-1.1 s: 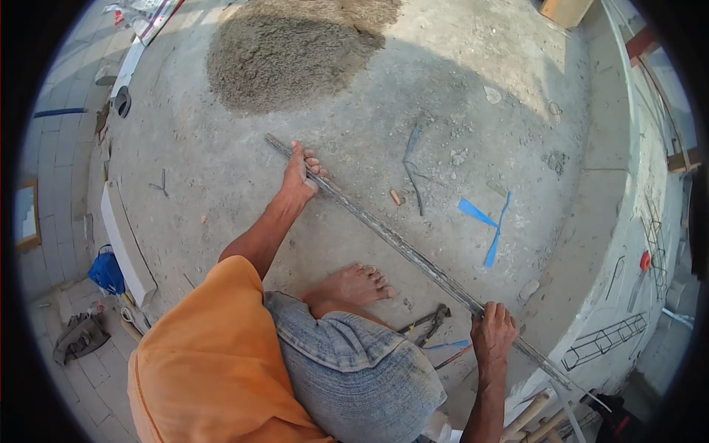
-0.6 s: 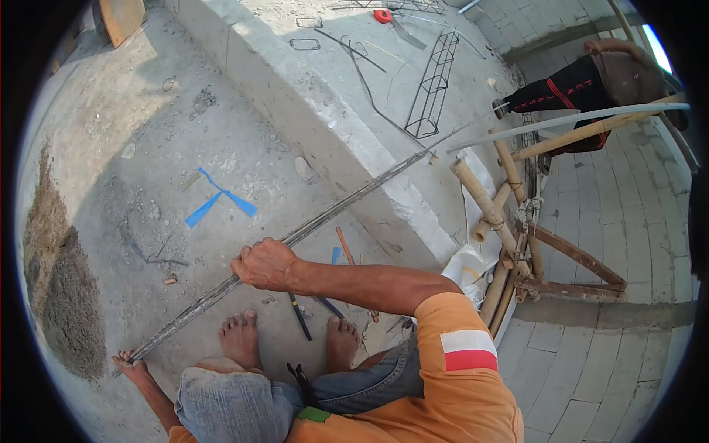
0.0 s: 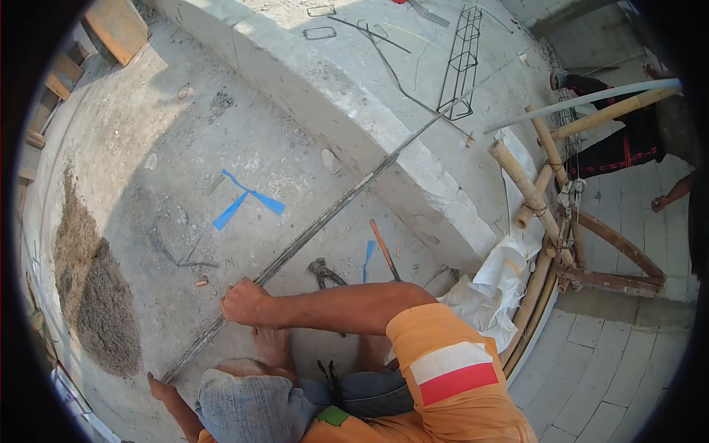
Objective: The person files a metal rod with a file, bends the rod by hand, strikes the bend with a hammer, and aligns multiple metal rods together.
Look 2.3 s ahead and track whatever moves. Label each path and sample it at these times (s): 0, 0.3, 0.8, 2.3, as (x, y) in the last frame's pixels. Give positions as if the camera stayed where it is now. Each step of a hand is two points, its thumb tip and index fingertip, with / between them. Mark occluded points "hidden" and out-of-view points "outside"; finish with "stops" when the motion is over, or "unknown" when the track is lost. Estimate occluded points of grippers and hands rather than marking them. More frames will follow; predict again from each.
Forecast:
bundle of thin metal rods: (297, 245) (305, 235) (335, 204) (361, 190)
left hand: (149, 367)/(149, 372) (229, 249)/(222, 218) (365, 192)/(352, 203) (372, 182)/(359, 201)
right hand: (240, 306)/(241, 306) (239, 304)/(240, 302) (228, 304)/(212, 292) (405, 165)/(406, 160)

